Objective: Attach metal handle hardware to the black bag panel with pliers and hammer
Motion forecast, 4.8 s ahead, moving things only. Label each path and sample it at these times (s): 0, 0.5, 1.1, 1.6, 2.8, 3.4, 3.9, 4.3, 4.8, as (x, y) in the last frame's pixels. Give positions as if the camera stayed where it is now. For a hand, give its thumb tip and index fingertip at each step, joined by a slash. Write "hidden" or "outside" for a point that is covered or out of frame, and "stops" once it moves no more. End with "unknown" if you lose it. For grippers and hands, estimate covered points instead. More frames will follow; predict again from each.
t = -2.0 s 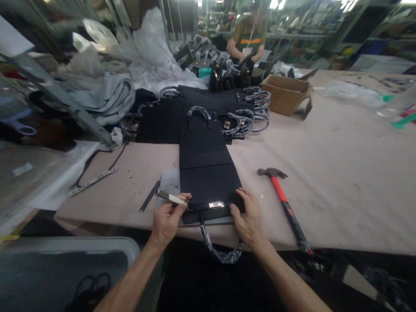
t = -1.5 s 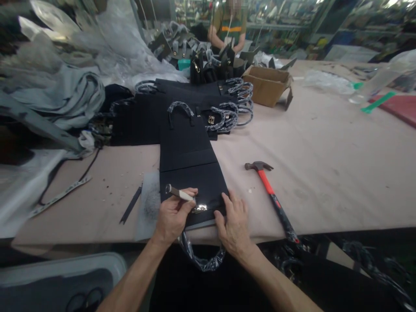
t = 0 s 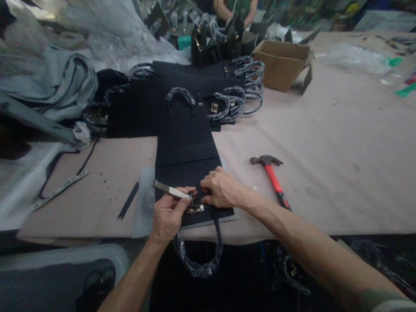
two-pronged metal punch with crossbar: (174, 192) (174, 191) (174, 191) (174, 191) (178, 192) (178, 189) (200, 189) (195, 187) (192, 187)
left hand: (190, 196)/(189, 192) (190, 197)/(190, 192) (191, 197)/(191, 193) (191, 197)/(190, 193) (193, 200)/(192, 195) (193, 198)/(192, 192) (214, 196)/(213, 192) (209, 195)/(207, 190) (207, 193)/(207, 189)
right hand: (203, 200)/(208, 193) (205, 198)/(207, 193) (206, 197)/(207, 193) (203, 199)/(207, 192) (230, 205)/(230, 199) (232, 204)/(231, 203) (230, 207)/(229, 195) (222, 195)/(225, 192) (219, 195)/(222, 190)

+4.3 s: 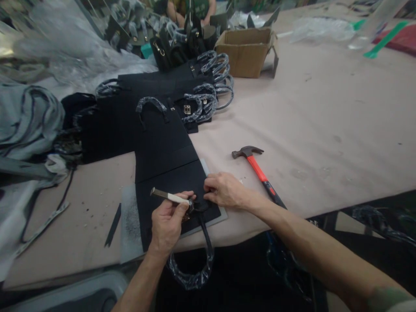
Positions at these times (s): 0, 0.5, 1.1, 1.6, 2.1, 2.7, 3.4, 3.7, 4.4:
two-pronged metal punch with crossbar: (172, 197) (169, 197) (176, 202) (178, 201) (186, 202) (188, 202) (187, 197) stops
left hand: (187, 201)/(187, 196) (186, 200)/(186, 196) (191, 204)/(193, 200) (193, 204)/(193, 199) (198, 205)/(199, 201) (198, 204)/(201, 200) stops
right hand: (206, 197)/(208, 193) (203, 198)/(205, 192) (203, 197)/(205, 192) (205, 194)/(205, 192) (206, 192)/(205, 193) (209, 193)/(205, 192) (226, 221)/(207, 214) (224, 222)/(208, 214) (220, 220)/(208, 214)

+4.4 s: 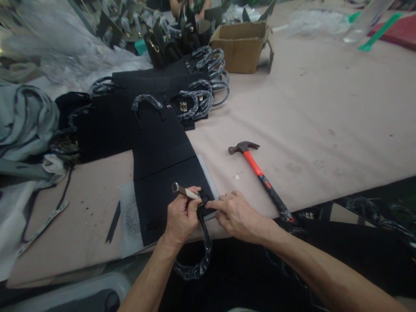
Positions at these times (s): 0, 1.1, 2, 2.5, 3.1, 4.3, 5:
red-handled claw hammer: (260, 173) (260, 174) (257, 193) (266, 201) (265, 172) (253, 180) (253, 180)
two-pronged metal punch with crossbar: (187, 192) (193, 197) (200, 192) (201, 193) (199, 195) (100, 188) (91, 206)
left hand: (196, 197)/(200, 193) (201, 200)/(203, 199) (203, 200)/(208, 195) (202, 200)/(207, 195) (202, 201)/(206, 192) (119, 189)/(124, 192) (156, 223)/(161, 221)
right hand: (218, 214)/(206, 208) (257, 197)/(253, 188) (264, 206)/(278, 215) (276, 218)/(292, 230) (265, 183)/(279, 201) (216, 202)/(213, 188) (202, 203)/(202, 205)

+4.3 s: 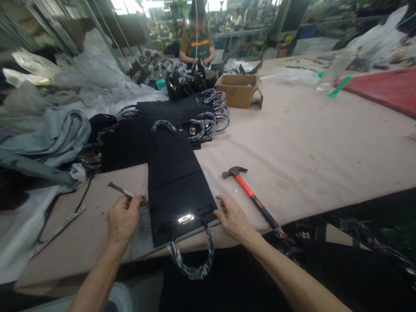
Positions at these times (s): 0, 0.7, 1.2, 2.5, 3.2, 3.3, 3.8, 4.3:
two-pronged metal punch with crossbar: (125, 192) (107, 211) stops
flat dark metal chisel: (126, 227) (126, 227) (126, 227) (128, 217) (159, 213) (162, 214) (167, 218) (170, 219)
left hand: (140, 194)/(141, 198) (166, 227)/(170, 226) (151, 238)/(166, 234) (126, 229)/(122, 232) (168, 214)/(165, 210) (170, 217)/(169, 213) (174, 217)/(176, 215) (176, 217)/(177, 215)
right hand: (218, 211)/(216, 198) (206, 211)/(206, 212) (212, 214)/(209, 217) (208, 222)/(201, 207) stops

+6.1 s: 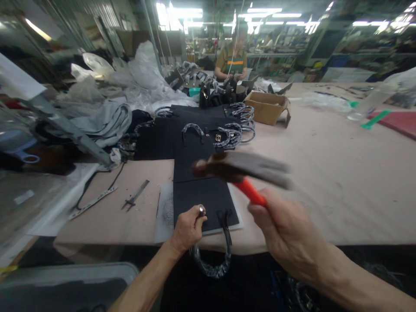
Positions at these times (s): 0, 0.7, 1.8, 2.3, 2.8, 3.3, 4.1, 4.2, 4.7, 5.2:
red-handled claw hammer: (261, 201) (250, 200) (227, 201) (227, 201) (226, 202) (241, 193) (246, 216) (257, 206) (245, 223) (231, 205)
flat dark metal chisel: (202, 211) (201, 211) (192, 209) (201, 209) (207, 211) (208, 212) (208, 211) (207, 210) (205, 217) (207, 209)
left hand: (202, 216)/(206, 214) (202, 216)/(205, 214) (196, 214)/(197, 210) (203, 214)/(205, 211) (206, 214)/(209, 212) (208, 215)/(211, 213) (207, 215)/(210, 213) (207, 215)/(211, 213) (207, 215)/(210, 214) (209, 214)/(212, 209)
right hand: (249, 212)/(250, 223) (240, 204)/(247, 214) (219, 207)/(226, 202) (219, 207)/(226, 203) (219, 207)/(226, 202) (237, 191)/(240, 202) (245, 217)/(251, 227) (250, 213)/(253, 223) (250, 221)/(258, 232) (223, 206)/(229, 209)

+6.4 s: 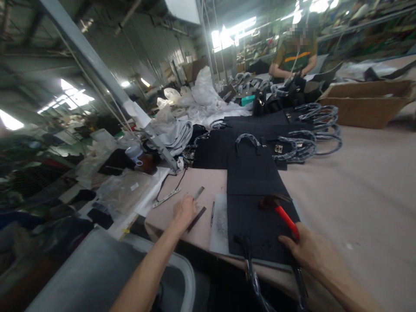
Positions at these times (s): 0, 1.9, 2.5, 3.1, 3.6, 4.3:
red-handled claw hammer: (296, 232) (290, 229) (293, 234) (292, 235) (306, 235) (333, 281)
small metal punch: hidden hidden (258, 236) (257, 232) (262, 239) (264, 244)
left hand: (193, 203)/(193, 204) (218, 200)/(213, 205) (257, 231)/(256, 230) (260, 233)/(262, 233) (265, 241)/(270, 243) (266, 241)/(271, 244)
right hand: (284, 234)/(293, 239) (285, 238)/(294, 239) (279, 238)/(292, 236) (279, 238)/(291, 236) (295, 227)/(304, 242) (336, 275)/(350, 297)

